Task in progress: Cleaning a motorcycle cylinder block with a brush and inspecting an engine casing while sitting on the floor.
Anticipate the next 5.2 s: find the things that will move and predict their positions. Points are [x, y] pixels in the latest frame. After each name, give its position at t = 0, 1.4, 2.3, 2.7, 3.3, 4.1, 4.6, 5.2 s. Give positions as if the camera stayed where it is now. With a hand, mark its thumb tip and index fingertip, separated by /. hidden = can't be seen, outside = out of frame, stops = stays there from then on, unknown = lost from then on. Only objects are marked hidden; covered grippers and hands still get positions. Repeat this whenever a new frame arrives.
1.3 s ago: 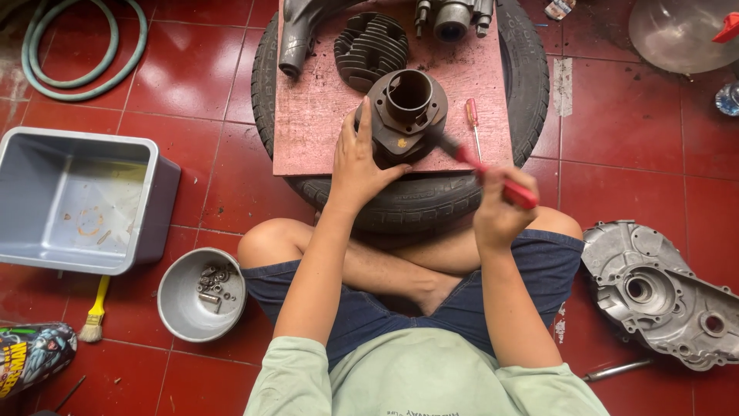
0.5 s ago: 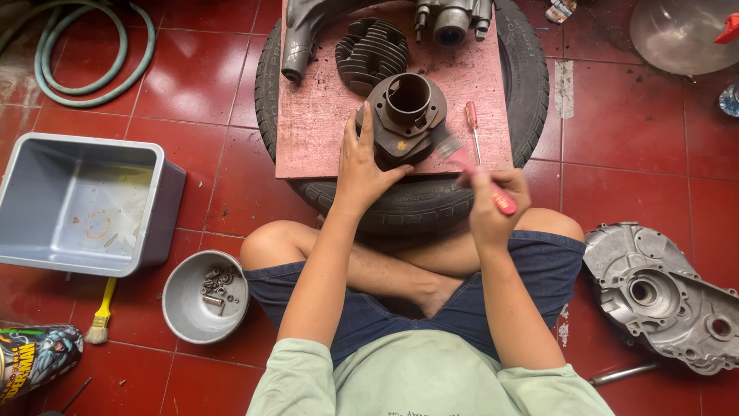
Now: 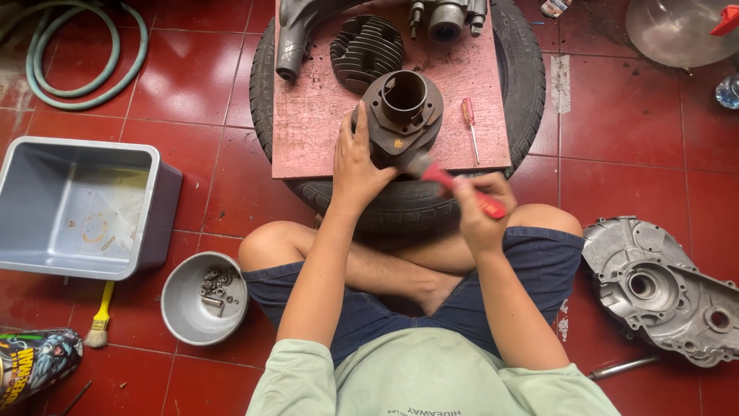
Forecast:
red-handled paintbrush: [451, 185] [477, 173] [480, 171] [455, 187] [456, 188] [482, 167] [483, 161] [492, 147]
left hand: [397, 169]/[361, 100] [381, 169]/[362, 105] [390, 175]/[371, 108] [400, 165]/[374, 105] [405, 163]/[381, 107] [416, 139]/[406, 98] [389, 157]/[404, 101] [387, 155]/[405, 101]
right hand: [448, 178]/[454, 185] [491, 173]/[494, 184] [495, 173]/[499, 182] [456, 184]/[464, 191] [453, 182]/[462, 191] [496, 170]/[499, 177] [502, 156]/[510, 165] [508, 146]/[513, 153]

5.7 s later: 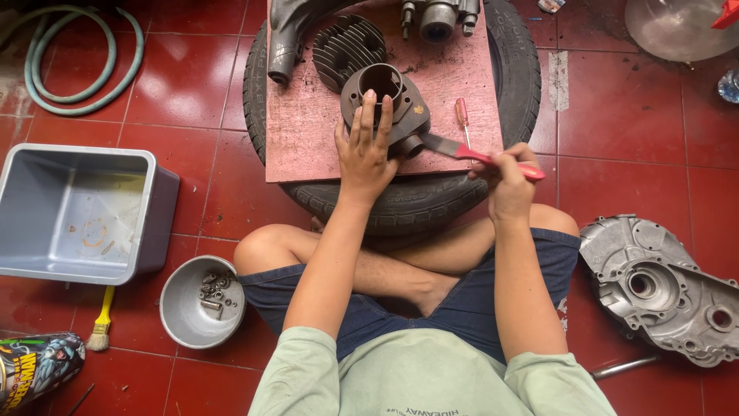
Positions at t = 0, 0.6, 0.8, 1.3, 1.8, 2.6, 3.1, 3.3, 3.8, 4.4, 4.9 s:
red-handled paintbrush: [480, 157] [441, 191] [461, 168] [425, 182] [452, 162] [457, 173] [438, 182] [451, 172] [424, 197] [437, 191] [455, 172]
left hand: [384, 151]/[390, 100] [352, 137]/[377, 92] [365, 141]/[382, 85] [389, 116]/[371, 57] [399, 108]/[362, 67] [406, 110]/[381, 75] [409, 109]/[387, 80] [408, 101]/[380, 76] [403, 126]/[380, 78] [409, 118]/[374, 82] [404, 122]/[375, 82]
right hand: [498, 151]/[505, 158] [452, 189]/[462, 195] [476, 173]/[483, 177] [435, 183]/[441, 187] [462, 168]/[470, 168] [454, 178]/[461, 180] [447, 186]/[456, 190] [461, 175]/[466, 180] [436, 196]/[442, 201] [453, 188]/[459, 195] [469, 175]/[474, 178]

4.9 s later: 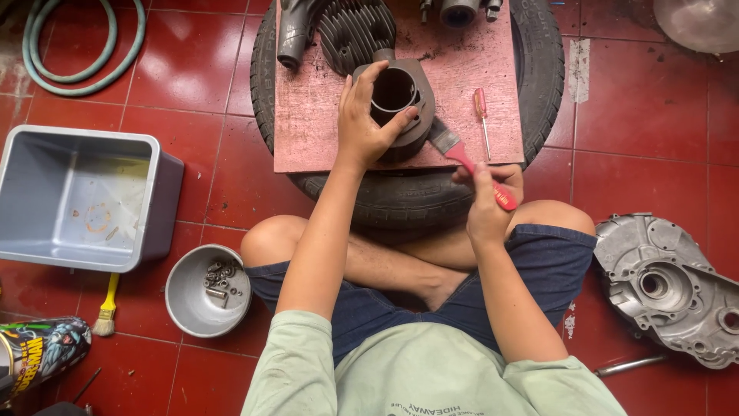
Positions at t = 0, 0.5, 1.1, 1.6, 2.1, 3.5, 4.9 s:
red-handled paintbrush: [469, 164] [475, 163] [478, 157] [460, 181] [461, 180] [459, 182] [441, 192]
left hand: [417, 110]/[387, 66] [418, 110]/[387, 64] [418, 110]/[387, 64] [418, 110]/[386, 64] [427, 120]/[384, 64] [427, 101]/[374, 71] [429, 98]/[371, 71]
right hand: [483, 168]/[488, 170] [490, 164]/[497, 168] [490, 165]/[499, 166] [473, 181]/[477, 184] [471, 183]/[480, 186] [467, 180]/[473, 186] [450, 190]/[456, 195]

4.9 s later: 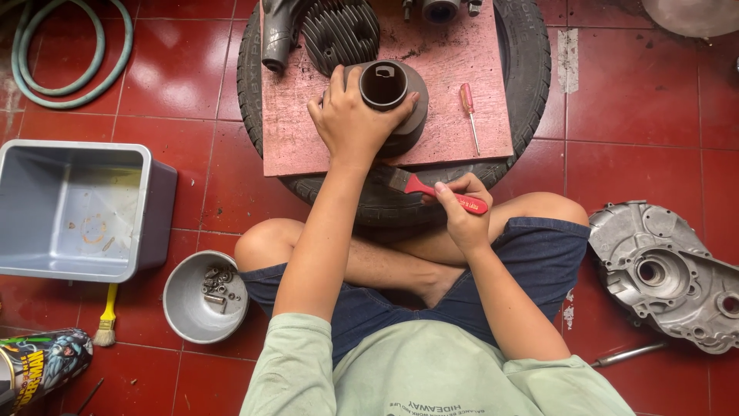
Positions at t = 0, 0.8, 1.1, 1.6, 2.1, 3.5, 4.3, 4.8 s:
red-handled paintbrush: [432, 191] [453, 167] [453, 165] [456, 162] [447, 172] [446, 173] [452, 169] [440, 153]
left hand: [416, 98]/[357, 73] [416, 95]/[345, 96] [418, 92]/[343, 100] [398, 112]/[371, 53] [412, 94]/[365, 61] [410, 90]/[367, 59] [416, 92]/[369, 55] [415, 97]/[350, 66]
right hand: [440, 189]/[447, 193] [461, 171]/[468, 176] [462, 169]/[469, 173] [468, 165]/[473, 169] [454, 167]/[461, 174] [452, 169]/[458, 177] [460, 170]/[468, 174] [433, 174]/[434, 161]

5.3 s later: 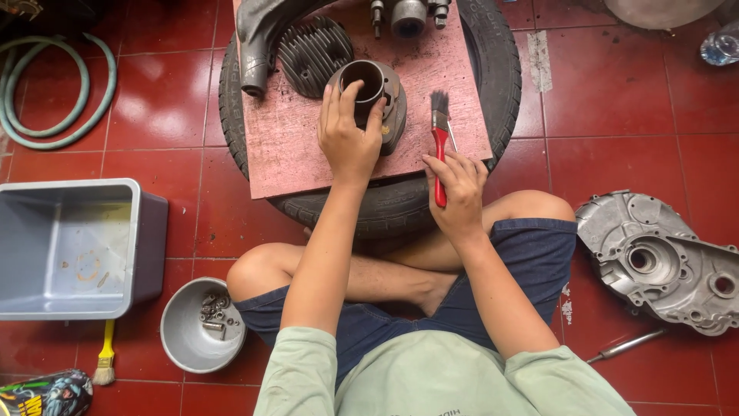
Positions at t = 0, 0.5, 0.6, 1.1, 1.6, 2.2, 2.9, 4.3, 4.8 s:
dark metal cylinder block: [369, 104] [383, 71] [385, 70] [385, 75] [366, 63] stops
red-handled paintbrush: [440, 147] [434, 118] [435, 112] [434, 112] [414, 94] stops
silver engine casing half: [658, 262] [658, 262] [658, 262] [658, 262] [658, 262] [666, 248] [652, 268] [672, 274] [560, 174]
left hand: [383, 103]/[361, 85] [398, 70]/[379, 67] [400, 68]/[381, 66] [388, 78]/[373, 65] [444, 154]/[441, 146] [637, 236]/[610, 221] [614, 239]/[569, 243] [668, 225]/[619, 234] [463, 175]/[443, 167]
right hand: [428, 173]/[425, 157] [420, 148]/[419, 127] [419, 141]/[422, 119] [416, 141]/[421, 117] [430, 160]/[426, 128] [623, 264]/[658, 282] [618, 298]/[616, 321] [622, 312]/[626, 309] [540, 249]/[558, 215]

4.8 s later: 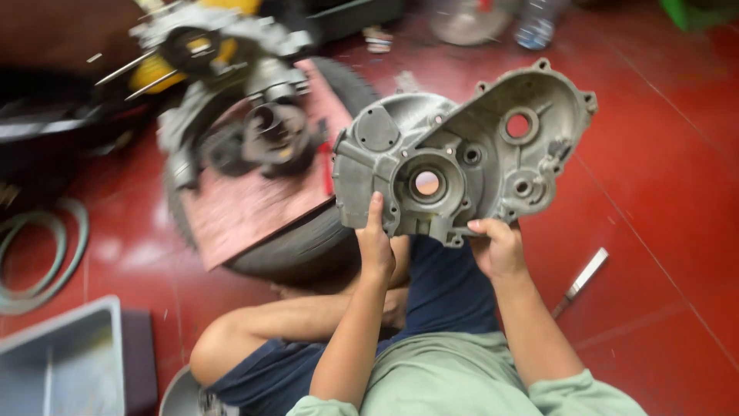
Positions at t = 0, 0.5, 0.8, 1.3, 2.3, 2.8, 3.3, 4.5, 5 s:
dark metal cylinder block: [275, 136] [275, 136] [275, 136] [275, 136] [275, 136] [275, 136] [269, 117] stops
silver engine casing half: [458, 159] [310, 209] [311, 208] [307, 208] [304, 219] [302, 219] [283, 225] [283, 225] [291, 222]
left hand: [378, 189]/[366, 185] [239, 261]/[247, 264] [245, 260]/[263, 266] [249, 262]/[265, 265] [238, 260]/[254, 264] [220, 286]/[227, 278] [265, 191]/[235, 184] [240, 113]/[233, 134] [227, 209]/[211, 221]
right hand: [468, 225]/[477, 192] [354, 262]/[360, 223] [350, 259]/[356, 222] [348, 254]/[348, 231] [343, 245]/[364, 253] [372, 236]/[389, 228] [260, 138]/[274, 98] [254, 117]/[283, 81] [350, 154]/[356, 156]

